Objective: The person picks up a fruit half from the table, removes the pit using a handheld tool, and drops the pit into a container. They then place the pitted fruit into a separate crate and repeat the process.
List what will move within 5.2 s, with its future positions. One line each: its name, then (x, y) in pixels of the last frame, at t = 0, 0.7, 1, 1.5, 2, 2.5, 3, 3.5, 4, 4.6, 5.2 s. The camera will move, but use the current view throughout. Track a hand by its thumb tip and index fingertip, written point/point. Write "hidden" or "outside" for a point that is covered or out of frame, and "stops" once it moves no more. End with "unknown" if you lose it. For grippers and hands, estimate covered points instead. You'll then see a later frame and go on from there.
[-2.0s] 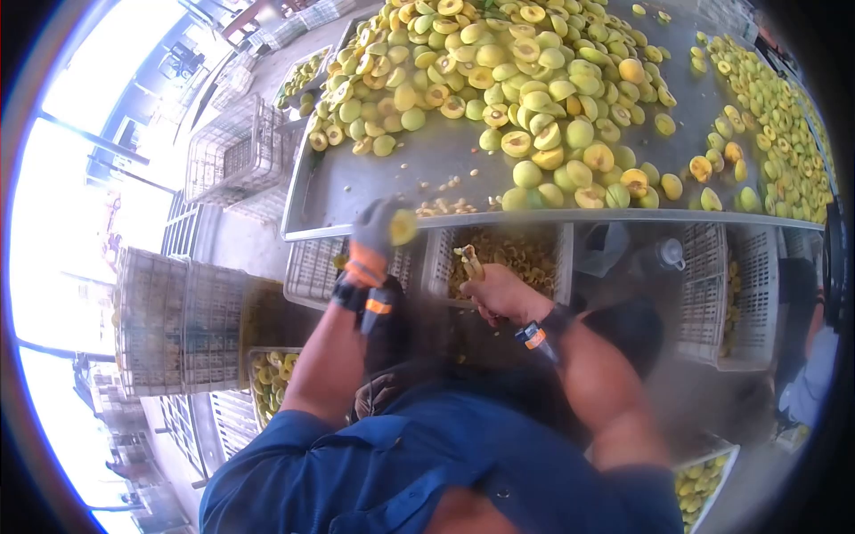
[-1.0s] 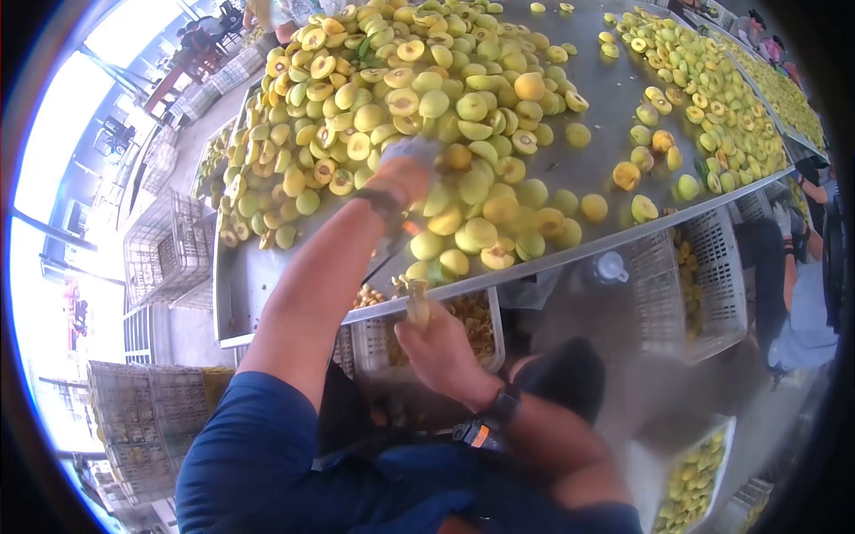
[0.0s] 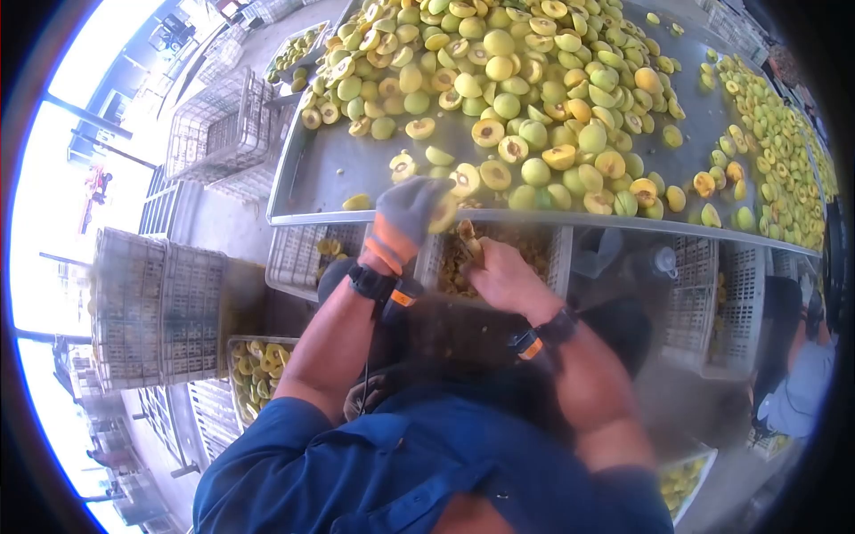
wooden-handled pitting tool: (470, 242) (479, 249) (474, 255) (469, 251) (468, 258) (476, 269) (466, 253) (484, 227) (486, 237) (479, 245) (474, 274)
yellow-green fruit half: (442, 212) (449, 230) (464, 234) (462, 227) (469, 235) (428, 221) hidden hidden hidden hidden hidden
yellow-green fruit half: (464, 180) (464, 180) (464, 180) (464, 180) (464, 180) (464, 180) (464, 180) (465, 187) (476, 205) (472, 217) (453, 210)
left hand: (436, 194)/(448, 186) (445, 207)/(454, 202) (455, 215)/(461, 212) (456, 220)/(460, 205) (466, 223)/(470, 204) (425, 196)/(437, 191) (405, 178)/(400, 158) (466, 191)/(462, 173) (478, 213)/(470, 191) (456, 211)/(467, 189) (456, 197)/(463, 189)
right hand: (468, 264)/(474, 257) (473, 264)/(479, 251) (462, 270)/(461, 262) (460, 272)/(456, 267) (452, 274)/(456, 289) (464, 293)/(479, 302) (456, 270)/(460, 279) (477, 243)/(474, 234) (472, 261)/(466, 270) (465, 269)/(468, 280) (466, 295)/(477, 300)

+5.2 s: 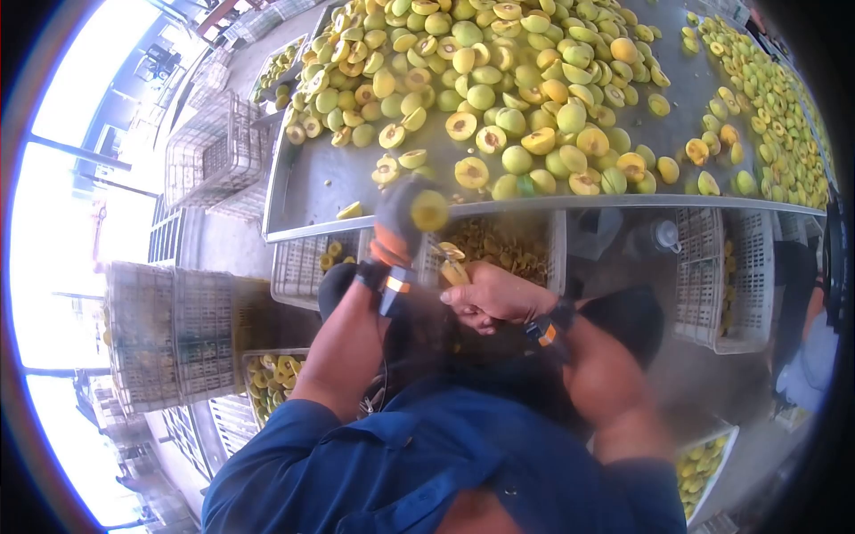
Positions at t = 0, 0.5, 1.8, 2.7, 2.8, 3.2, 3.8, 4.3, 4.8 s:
wooden-handled pitting tool: (453, 271) (457, 251) (460, 229) (450, 248) (450, 252) (446, 264) (464, 256) (440, 245) (461, 242)
yellow-green fruit half: (386, 170) (386, 170) (448, 201) (448, 222) (456, 229) (450, 236) hidden hidden hidden
yellow-green fruit half: (350, 210) (350, 210) (350, 210) (350, 210) (350, 210) (350, 210) (350, 210) (372, 191) (443, 219)
left hand: (430, 197)/(437, 187) (305, 204)/(297, 200) (449, 210)/(439, 192) (442, 214)/(448, 198) (452, 221)/(459, 205) (451, 229)/(456, 213) (297, 207)/(293, 209) (378, 196)/(381, 174) (428, 215)/(440, 200)
right hand: (446, 293)/(459, 297) (446, 271)/(461, 279) (447, 248)/(442, 255) (436, 272)/(444, 281) (437, 277)/(448, 284) (437, 291)/(448, 297) (457, 273)/(468, 283) (436, 260)/(444, 256) (450, 255)/(450, 245)

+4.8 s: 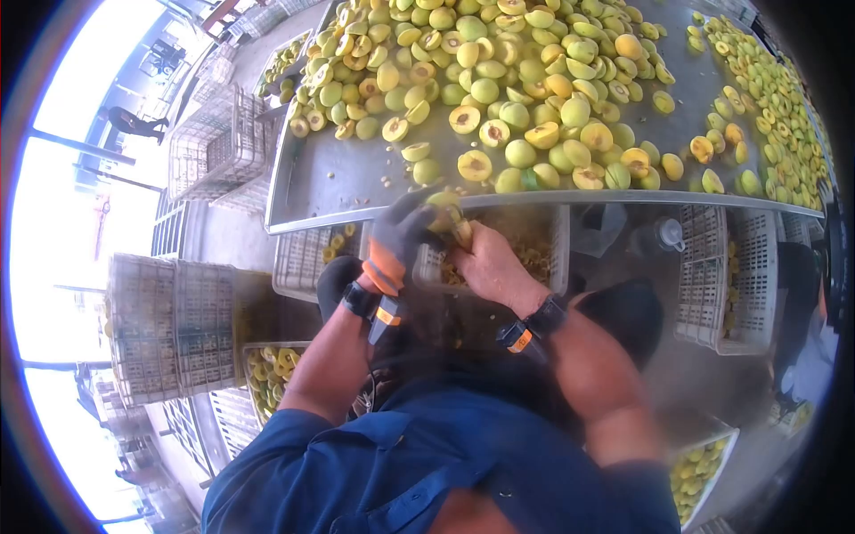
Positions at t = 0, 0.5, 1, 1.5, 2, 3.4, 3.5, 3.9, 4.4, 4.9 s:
wooden-handled pitting tool: (462, 234) (458, 236) (446, 247) (446, 250) (458, 252) (465, 218) (466, 218) (466, 219) (453, 232) (453, 243)
yellow-green fruit half: (445, 210) (446, 213) (442, 224) (442, 226) (388, 218) hidden hidden hidden hidden hidden
yellow-green fruit half: (415, 151) (415, 151) (415, 151) (415, 151) (415, 151) (447, 188) (448, 187) (452, 191) (445, 208) (452, 218)
left hand: (429, 206)/(441, 191) (435, 217)/(436, 199) (427, 205)/(436, 202) (433, 202)/(435, 196) (390, 203)/(387, 188) (442, 198)/(431, 188) (443, 198)/(432, 188) (449, 198)/(436, 188) (437, 196)/(437, 175) (456, 211)/(458, 198)
right hand: (451, 247)/(451, 237) (448, 263)/(443, 261) (435, 267)/(440, 281) (432, 272)/(451, 283) (449, 277)/(463, 284) (452, 230)/(453, 222) (453, 230)/(454, 220) (450, 234)/(446, 236) (440, 249)/(441, 254) (438, 268)/(451, 278)

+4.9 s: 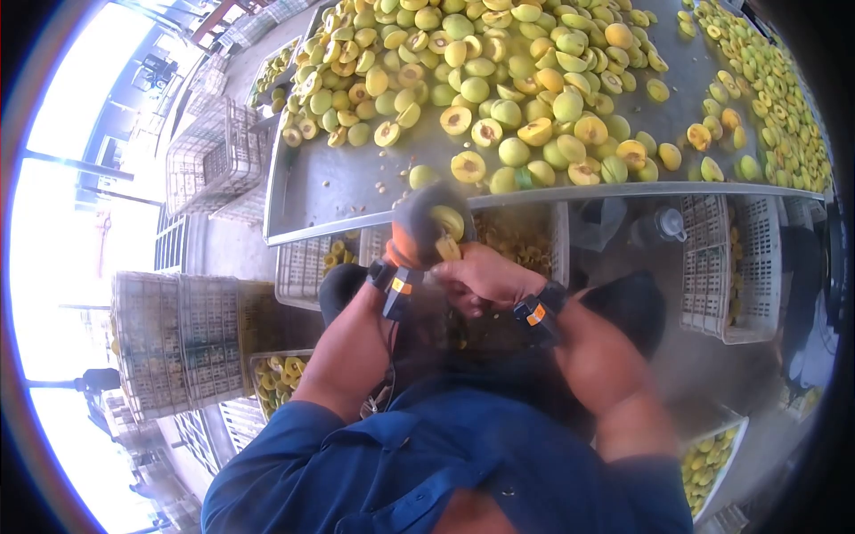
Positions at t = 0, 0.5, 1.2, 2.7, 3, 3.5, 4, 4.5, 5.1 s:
wooden-handled pitting tool: (448, 248) (463, 255) (447, 239) (450, 257) (469, 247) (469, 233) (485, 209) (476, 223) (467, 226)
yellow-green fruit half: (448, 222) (307, 240) hidden hidden hidden hidden hidden hidden hidden
green fruit half: (423, 178) (423, 178) hidden (455, 229) (370, 228) hidden hidden hidden hidden
yellow fruit half: (468, 167) (468, 167) (468, 167) (468, 167) (468, 167) (469, 167) (465, 181) (463, 204) (450, 208)
left hand: (451, 215)/(452, 201) (294, 213)/(299, 210) (439, 184)/(427, 172) (451, 225)/(460, 203) (369, 218)/(369, 208) (462, 166)/(455, 143) (469, 189)/(456, 170) (451, 194)/(446, 184) (443, 203)/(450, 183)
right hand: (435, 275)/(447, 284) (456, 278)/(467, 284) (436, 257)/(443, 267) (439, 276)/(454, 285) (459, 272)/(470, 282) (460, 255)/(457, 258) (475, 223)/(474, 220) (466, 242)/(463, 246) (463, 244)/(461, 249)

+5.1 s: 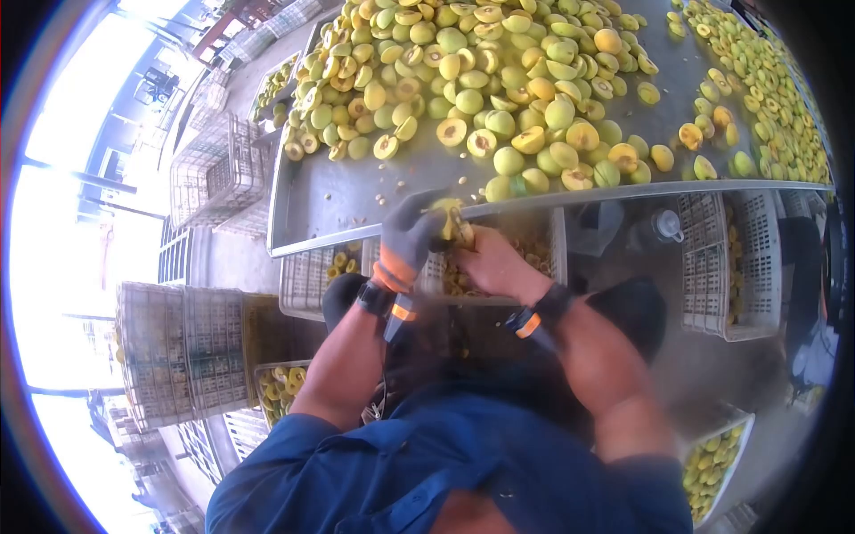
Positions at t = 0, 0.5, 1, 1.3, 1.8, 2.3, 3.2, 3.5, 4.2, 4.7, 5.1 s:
wooden-handled pitting tool: (464, 234) (463, 233) (453, 248) (457, 254) (457, 252) (456, 249) (446, 260) (438, 262) (449, 226) (444, 244) (436, 271)
yellow fruit half: (446, 216) (445, 218) (443, 226) (450, 230) (454, 227) (451, 222) (314, 266) hidden hidden hidden hidden
yellow-green fruit half: (385, 147) (385, 147) (385, 147) (385, 147) (385, 147) (385, 147) (385, 147) (385, 147) (427, 201) (429, 229) (432, 240)
left hand: (439, 212)/(446, 192) (428, 215)/(440, 197) (430, 222)/(429, 199) (439, 213)/(442, 204) (443, 213)/(449, 206) (438, 203)/(452, 202) (314, 261)/(312, 245) (333, 182)/(329, 176) (430, 209)/(429, 182) (426, 227)/(425, 201) (429, 224)/(438, 212)
right hand: (459, 251)/(458, 256) (458, 251)/(460, 248) (442, 257)/(445, 264) (443, 277)/(443, 285) (444, 270)/(440, 274) (443, 274)/(460, 284) (436, 282)/(446, 286) (430, 281)/(433, 284) (445, 239)/(449, 227) (434, 265)/(442, 277) (431, 294)/(443, 296)

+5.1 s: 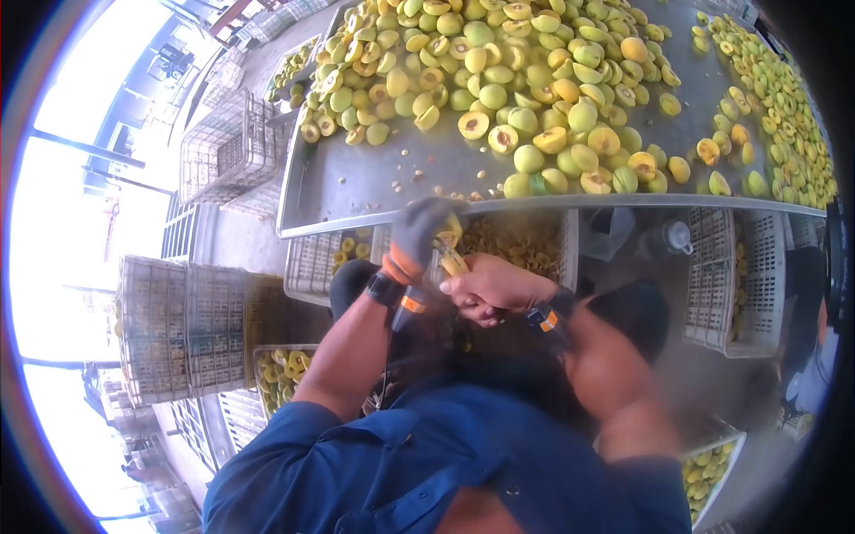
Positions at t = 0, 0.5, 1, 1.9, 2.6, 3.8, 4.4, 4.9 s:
wooden-handled pitting tool: (453, 263) (471, 242) (465, 236) (483, 216) (474, 231) (474, 229) (476, 228) (481, 229)
yellow-green fruit half: (427, 117) (427, 117) (432, 119) (462, 199) (459, 210) (455, 208) (459, 205) (464, 203)
left hand: (448, 214)/(458, 204) (317, 211)/(309, 208) (435, 129)/(424, 114) (456, 220)/(453, 178) (460, 236)/(452, 186) (456, 235)/(442, 189) (463, 230)/(448, 183) (466, 229)/(453, 184)
right hand: (446, 286)/(458, 288) (457, 263)/(468, 268) (454, 251)/(456, 251) (469, 244)/(482, 253) (462, 243)/(445, 228) (466, 262)/(441, 259) stops

